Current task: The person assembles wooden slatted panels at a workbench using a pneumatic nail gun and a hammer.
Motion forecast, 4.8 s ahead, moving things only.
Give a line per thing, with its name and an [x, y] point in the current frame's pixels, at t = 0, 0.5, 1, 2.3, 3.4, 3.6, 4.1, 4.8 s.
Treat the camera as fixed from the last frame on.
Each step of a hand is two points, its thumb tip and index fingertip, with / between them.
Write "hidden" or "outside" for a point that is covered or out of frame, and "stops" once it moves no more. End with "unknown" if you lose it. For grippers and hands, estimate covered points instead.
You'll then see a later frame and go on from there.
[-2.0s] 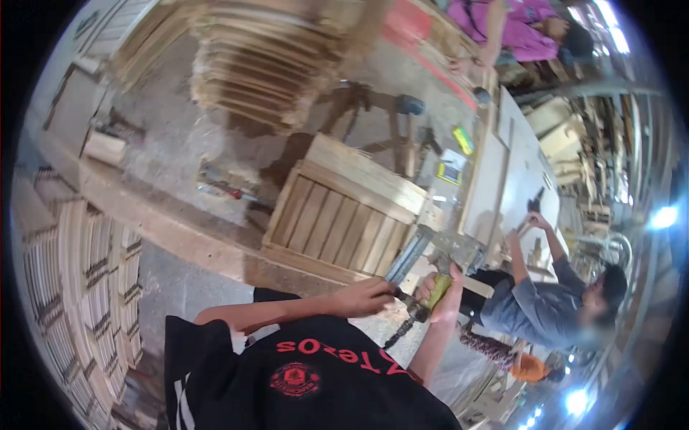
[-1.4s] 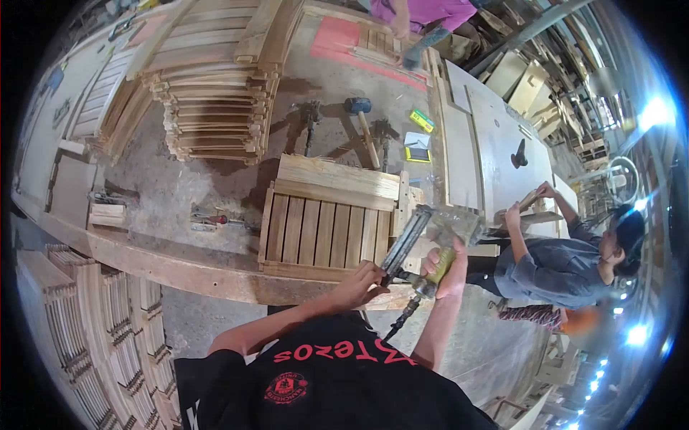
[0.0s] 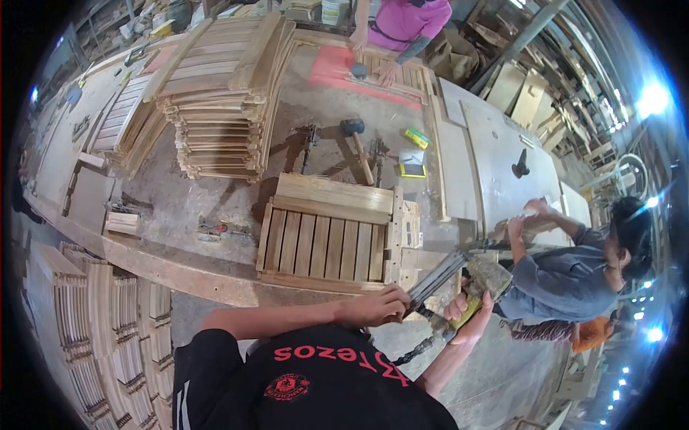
pneumatic nail gun: [463, 286] [472, 279] [488, 272] [425, 300] [464, 240] [465, 225] [432, 241] [446, 260]
left hand: [399, 322]/[399, 315] [405, 323]/[400, 316] [387, 330]/[387, 319] [404, 239]/[414, 235] [432, 223]/[429, 225] [446, 204]/[441, 203] [420, 219]/[413, 228] [418, 234]/[414, 232]
right hand: [490, 291]/[466, 280] [503, 285]/[474, 273] [504, 267]/[494, 262] [417, 303]/[421, 308] [456, 239]/[455, 248] [469, 217]/[468, 221] [456, 229]/[443, 232] [462, 257]/[452, 257]

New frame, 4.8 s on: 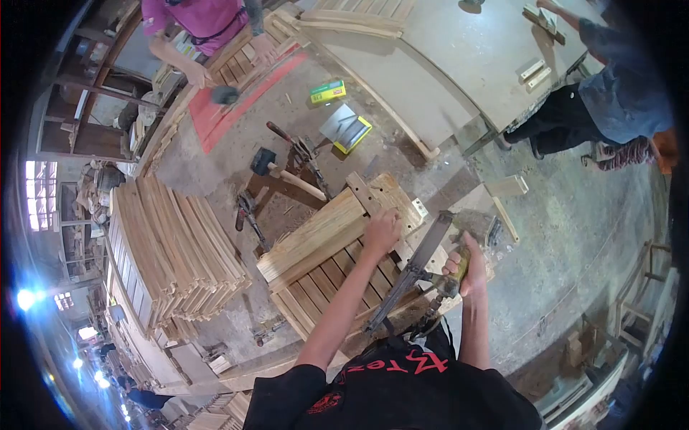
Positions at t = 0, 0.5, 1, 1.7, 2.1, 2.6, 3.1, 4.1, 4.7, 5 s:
left hand: [405, 221]/[400, 219] [396, 229]/[397, 221] [416, 225]/[415, 222] [421, 232]/[420, 219] [416, 239]/[416, 222] [422, 247]/[418, 237] [419, 251]/[415, 243] [419, 239]/[420, 243] [417, 234]/[410, 242] [410, 222]/[409, 231]
right hand: [467, 232]/[454, 240] [470, 225]/[456, 234] [466, 228]/[454, 236] [459, 236]/[447, 245] [457, 238]/[446, 247] [454, 242]/[448, 248] [453, 245]/[447, 249] stops

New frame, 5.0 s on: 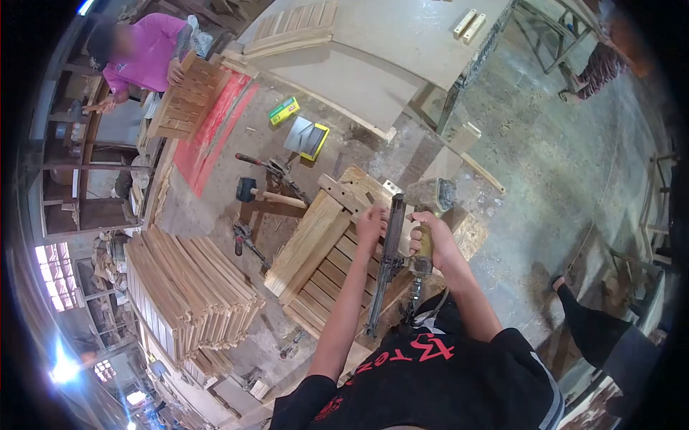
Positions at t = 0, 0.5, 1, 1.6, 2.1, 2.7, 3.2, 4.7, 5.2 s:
pneumatic nail gun: [415, 228] [415, 215] [410, 212] [415, 222] [409, 223] [399, 228] [385, 217] [378, 233] [343, 254]
left hand: [380, 203]/[383, 213] [373, 194]/[361, 196] [375, 202]/[373, 207] [398, 216]/[391, 219] [370, 211]/[386, 221] [345, 271]/[364, 266] [344, 241]/[372, 229] [361, 241]/[375, 238] [340, 285]/[344, 283]
right hand: [417, 214]/[413, 219] [419, 202]/[415, 207] [415, 200]/[413, 204] [418, 207]/[416, 213] [413, 208]/[406, 214] [406, 217]/[399, 224] [391, 201]/[380, 209] [396, 239]/[400, 238] [337, 242]/[341, 252]

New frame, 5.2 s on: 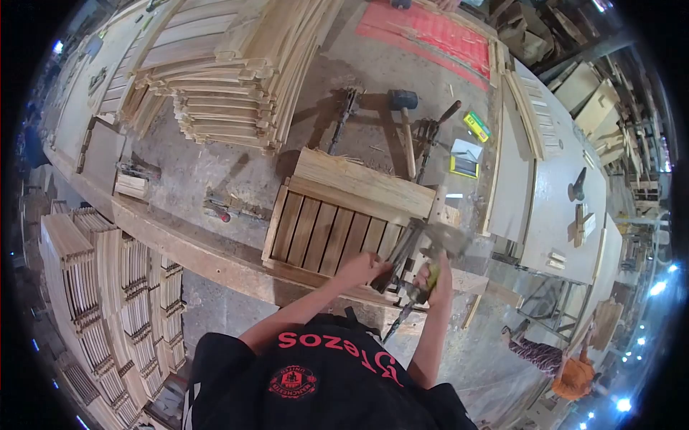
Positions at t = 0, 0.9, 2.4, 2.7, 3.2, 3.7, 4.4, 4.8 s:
pneumatic nail gun: [424, 256] [386, 236] [296, 232] [281, 290] [280, 283] [311, 295] [364, 309] [379, 313]
red-handled metal toggle clamp: [230, 207] [221, 203] [218, 209] [214, 207] [213, 206] [224, 210] [242, 210] [241, 208]
left hand: [383, 260]/[378, 260] [242, 196]/[240, 198] [245, 201]/[241, 207] [241, 197]/[239, 202] [240, 195]/[237, 199] [239, 195]/[239, 198] [234, 190]/[236, 199] [233, 192]/[236, 196]
right hand: [442, 251]/[425, 253] [385, 232]/[384, 239] [289, 245]/[297, 247] [292, 310]/[288, 280] [286, 303]/[290, 275] [313, 311]/[322, 291] [366, 327]/[376, 304] [383, 331]/[392, 307]

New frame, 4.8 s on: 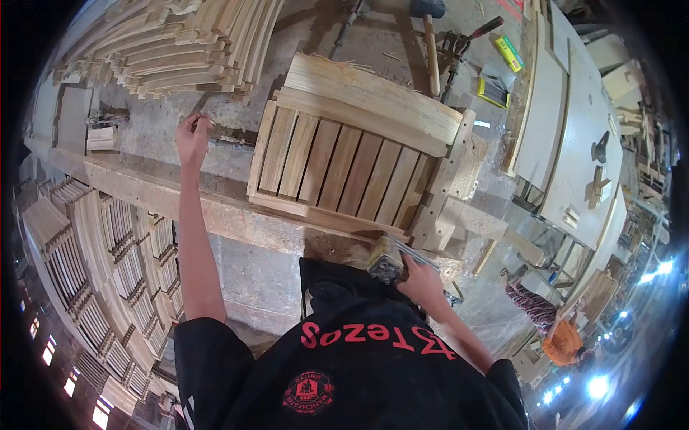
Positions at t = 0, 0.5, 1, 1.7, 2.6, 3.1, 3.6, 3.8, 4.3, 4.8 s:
pneumatic nail gun: [391, 259] [410, 261] [410, 261] [405, 255] [409, 279] [418, 276] [417, 274] [417, 275] [419, 274] [414, 269]
left hand: [204, 117]/[209, 121] [203, 117]/[209, 121] [205, 114]/[207, 126] [206, 115]/[208, 127] [250, 133]/[246, 134] [399, 232]/[398, 228] [398, 230]/[397, 225] [398, 230]/[396, 226] [386, 239]/[398, 228] [382, 231]/[393, 220]
right hand: [395, 282]/[405, 252] [415, 285]/[424, 257] [415, 285]/[422, 257] [414, 272]/[421, 245] [411, 299]/[420, 271] [412, 296]/[427, 272] [412, 296]/[428, 270] [413, 295]/[428, 270] [414, 295]/[427, 273] [415, 293]/[423, 271]

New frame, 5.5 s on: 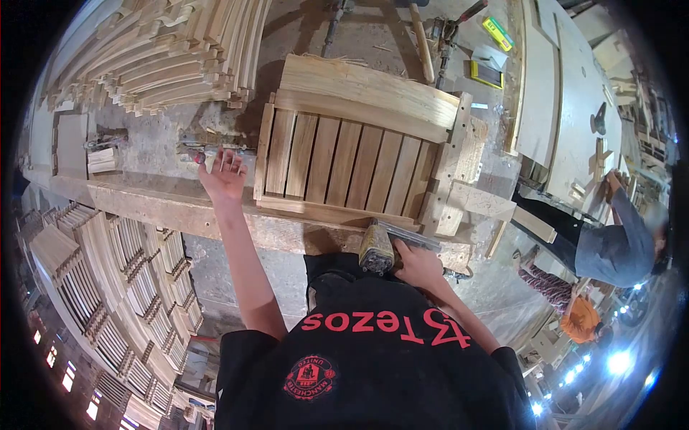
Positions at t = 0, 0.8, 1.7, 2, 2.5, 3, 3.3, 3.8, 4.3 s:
pneumatic nail gun: [383, 247] [436, 258] [464, 263] [463, 260] [466, 262] [457, 262] [456, 266] [456, 266] [489, 220]
left hand: [199, 162]/[220, 150] [323, 174]/[325, 176] [398, 233]/[405, 226] [398, 235]/[404, 229] [397, 226]/[396, 223] [406, 225]/[406, 216] [406, 222]/[410, 212] [411, 215]/[408, 215] [408, 221]/[404, 216]
right hand: [395, 271]/[398, 242] [433, 277]/[442, 266] [455, 269]/[453, 272] [454, 268]/[452, 270] [455, 268]/[451, 276] [445, 269]/[444, 274] [443, 273]/[448, 272] [445, 273]/[449, 274] [475, 233]/[483, 227]

